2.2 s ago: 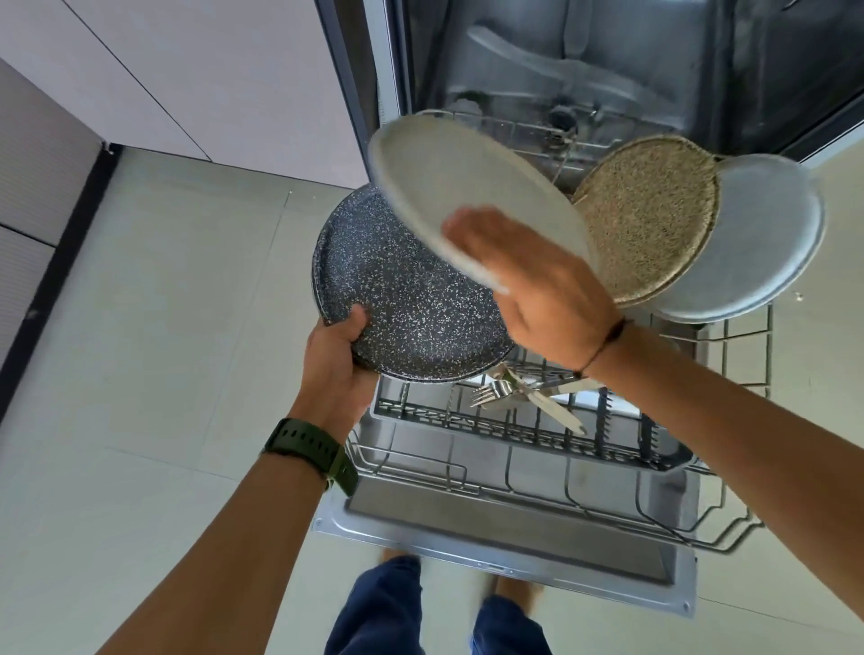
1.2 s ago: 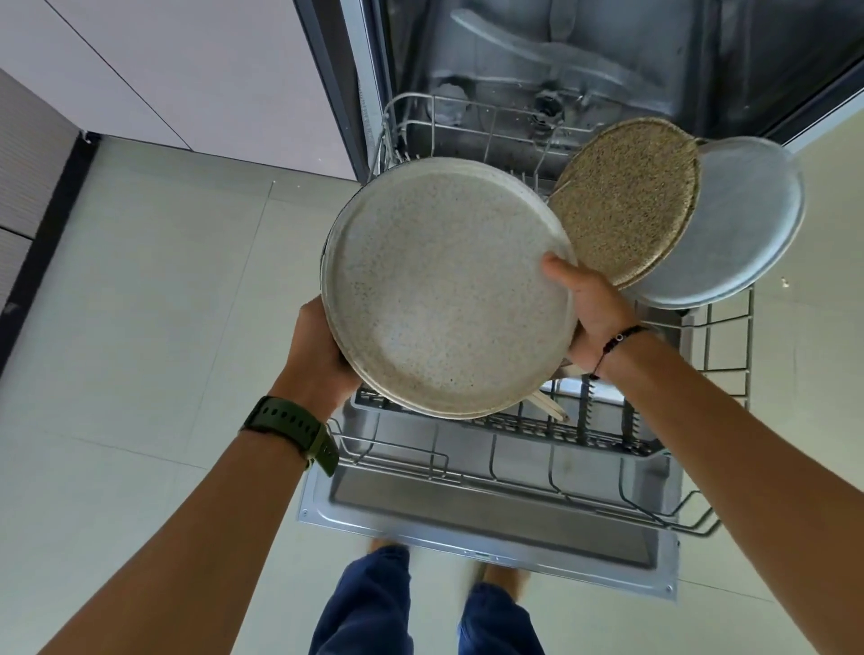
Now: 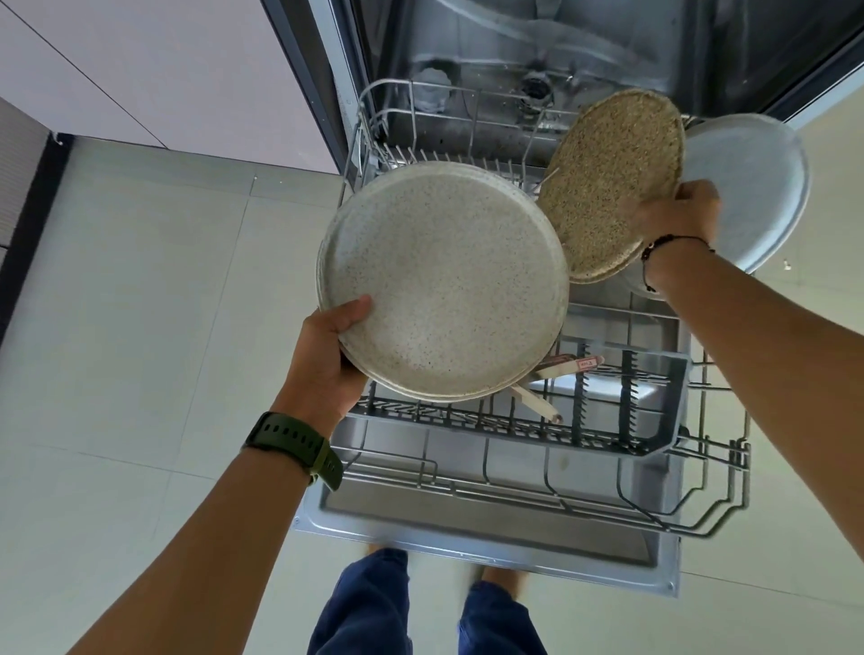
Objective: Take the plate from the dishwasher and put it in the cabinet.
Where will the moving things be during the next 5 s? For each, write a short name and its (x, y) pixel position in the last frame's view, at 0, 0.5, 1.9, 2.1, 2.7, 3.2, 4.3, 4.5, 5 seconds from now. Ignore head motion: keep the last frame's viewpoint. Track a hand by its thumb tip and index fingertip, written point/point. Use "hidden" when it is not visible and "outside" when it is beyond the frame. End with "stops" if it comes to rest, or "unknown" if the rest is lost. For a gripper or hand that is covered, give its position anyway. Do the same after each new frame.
brown speckled plate: (610, 186) (492, 185) (489, 275) (480, 272) (489, 285) (512, 307) hidden hidden hidden
pale gray-white plate: (733, 196) (733, 196) (733, 196) (733, 196) (717, 203) (630, 214) hidden hidden hidden
left hand: (377, 302)/(383, 277) (381, 271)/(396, 259) (407, 299)/(414, 267) (404, 307)/(409, 275) (421, 311)/(423, 280) (445, 300)/(452, 269) unknown
right hand: (649, 199)/(660, 194) (550, 240)/(535, 226) (624, 223)/(541, 238) (676, 210)/(672, 230) (739, 218)/(762, 214) (633, 268)/(619, 273) outside unknown

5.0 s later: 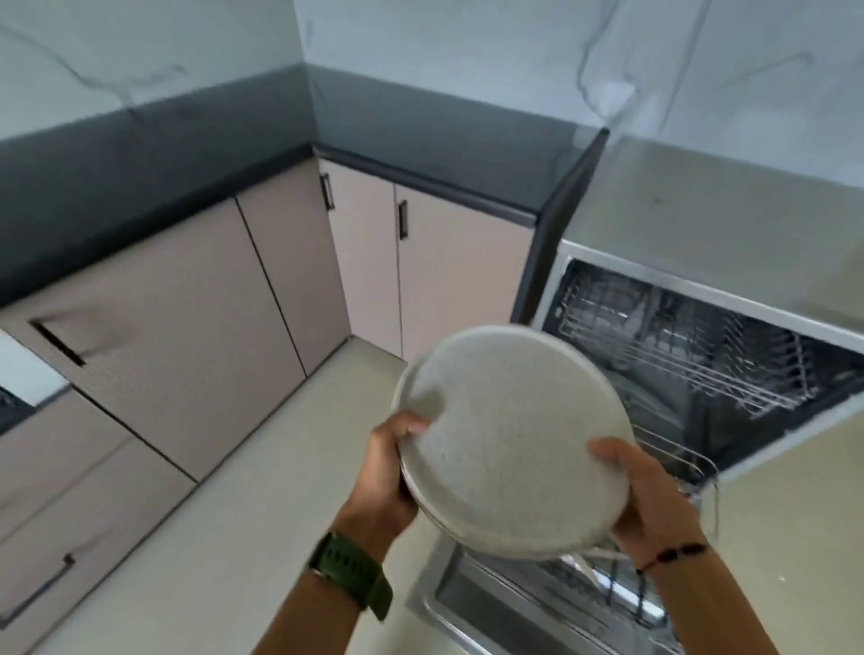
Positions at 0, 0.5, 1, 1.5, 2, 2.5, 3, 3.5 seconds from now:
pale gray-white plate: (513, 439) (315, 316) (338, 181) (385, 127) (438, 133) stops
left hand: (437, 429)/(462, 414) (264, 312)/(299, 310) (296, 175)/(316, 177) (360, 122)/(369, 120) (413, 127)/(416, 129) (412, 126)/(413, 129) (413, 120)/(411, 123) (388, 126)/(384, 136)
right hand: (597, 459)/(564, 415) (381, 313)/(389, 306) (394, 193)/(383, 184) (420, 140)/(418, 139) (464, 138)/(465, 146) (468, 134)/(468, 135) (474, 138)/(470, 144) (466, 143)/(458, 147)

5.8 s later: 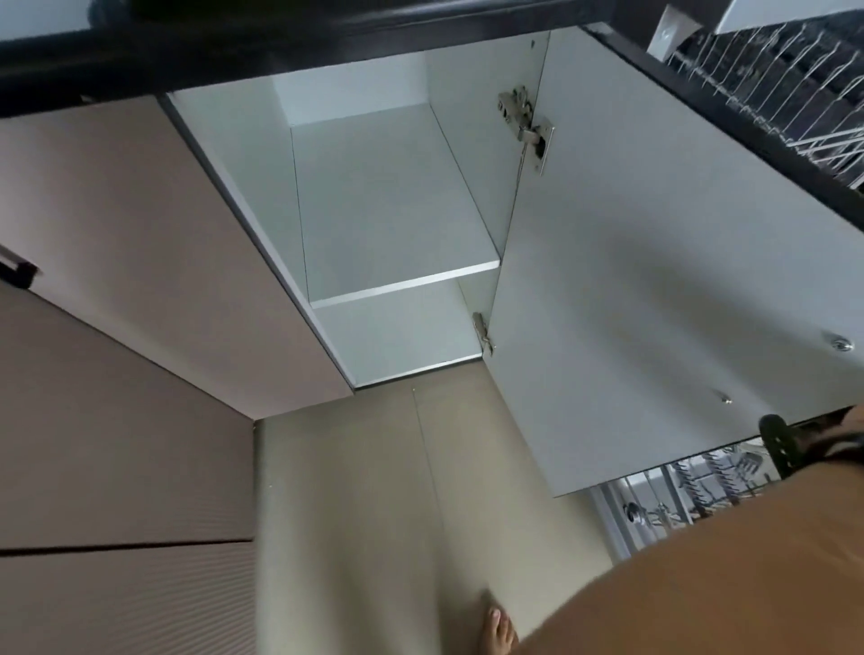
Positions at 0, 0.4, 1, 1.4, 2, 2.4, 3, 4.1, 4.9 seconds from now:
brown speckled plate: hidden hidden hidden hidden hidden hidden hidden (75, 346) (348, 362)
pale gray-white plate: outside outside outside outside outside outside outside (39, 133) (417, 275)

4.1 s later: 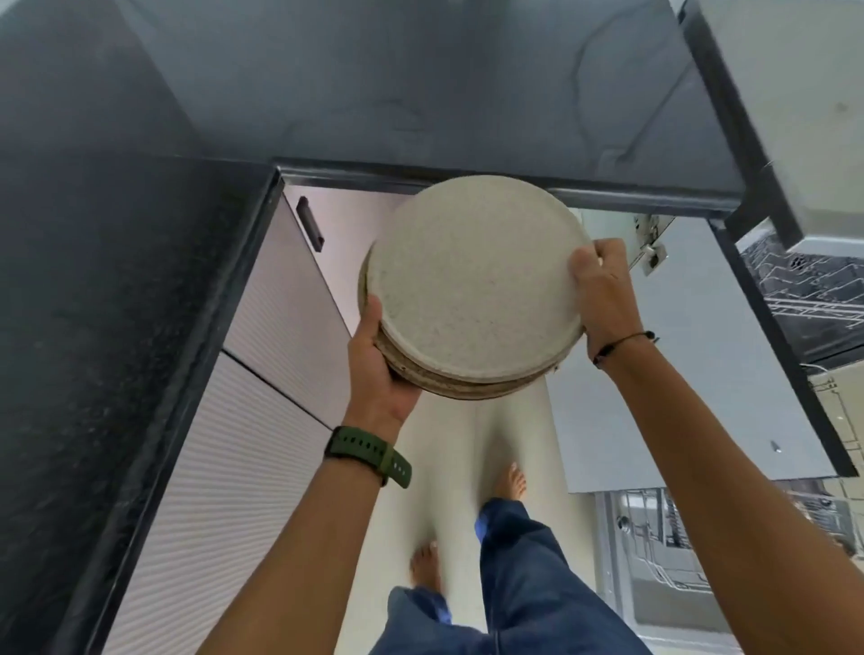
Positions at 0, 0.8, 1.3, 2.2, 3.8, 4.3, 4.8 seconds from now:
brown speckled plate: (459, 344) (502, 358) (500, 359) (480, 362) (501, 329) (525, 265) (533, 231)
pale gray-white plate: (481, 277) (554, 326) (545, 291) (496, 263) (502, 275) stops
left hand: (386, 294)/(410, 277) (475, 372)/(479, 349) (465, 378)/(468, 359) (444, 378)/(452, 361) (457, 332)/(465, 326) (459, 339)/(466, 331) (467, 337)/(474, 329)
right hand: (578, 250)/(579, 254) (622, 302)/(625, 323) (575, 267)/(570, 264) (497, 289)/(483, 268) (527, 276)/(532, 282) (567, 246)/(565, 251) (565, 228)/(551, 210)

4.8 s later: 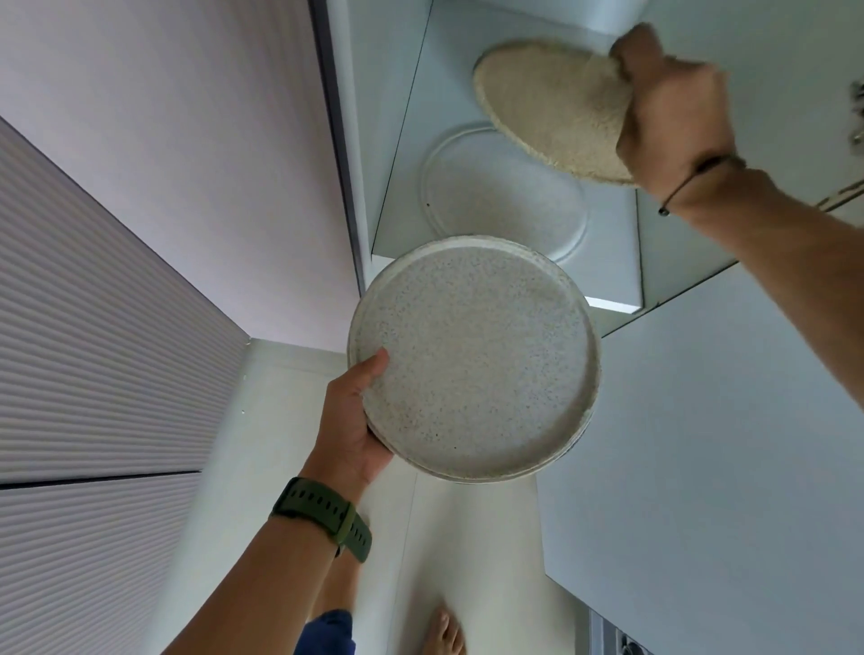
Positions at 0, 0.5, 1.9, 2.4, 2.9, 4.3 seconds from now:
dark gray speckled plate: hidden hidden hidden (459, 362) (467, 353) (509, 316)
off-white speckled plate: (474, 358) (460, 356) (461, 356) (509, 257) (530, 71) (478, 155)
brown speckled plate: (574, 112) (565, 196) (558, 201) stops
left hand: (394, 350)/(410, 334) (382, 351)/(395, 332) (350, 333)/(385, 315) (340, 323)/(387, 310) (357, 335)/(394, 325) (397, 313)/(424, 307)
right hand: (653, 109)/(622, 63) (553, 257)/(536, 210) (509, 248)/(530, 254) (601, 157)/(607, 177) (578, 70)/(570, 37) (546, 231)/(539, 232)

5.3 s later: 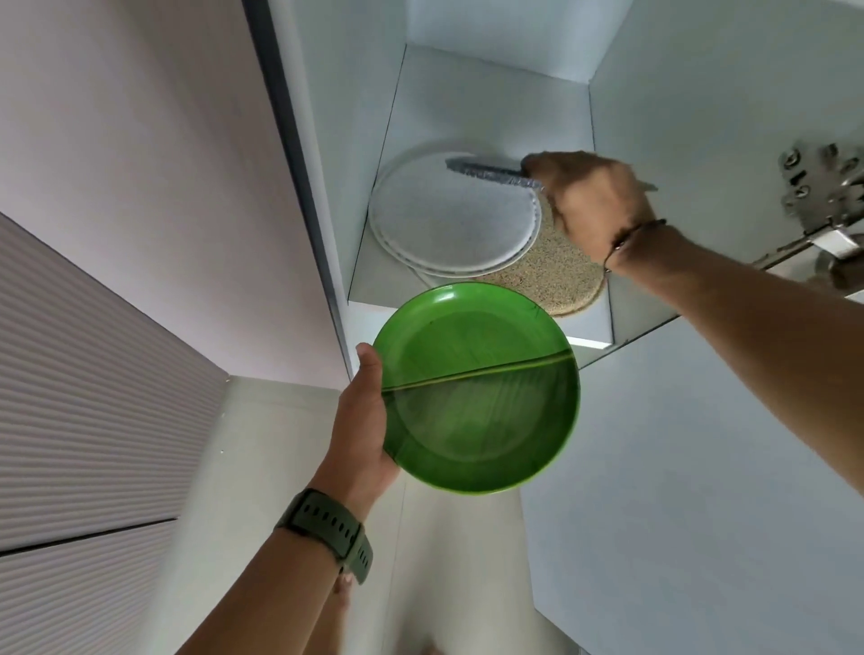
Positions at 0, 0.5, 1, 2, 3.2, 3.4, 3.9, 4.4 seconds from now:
dark gray speckled plate: (540, 177) (535, 213) stops
green plate: (474, 388) (478, 391) (494, 353) (489, 159) stops
pale pink cabinet door: (702, 486) (702, 486) (702, 486) (702, 486) (702, 486) (702, 486) (702, 486) (739, 443)
left hand: (368, 339)/(423, 341) (376, 342)/(427, 345) (385, 311)/(435, 313) (437, 351)/(458, 340) (471, 312)/(496, 304) (561, 388)/(578, 361) unknown
right hand: (573, 178)/(540, 162) (513, 275)/(518, 213) (531, 282)/(518, 304) (486, 165)/(475, 151) (506, 243)/(512, 182) (593, 298)/(607, 210) unknown

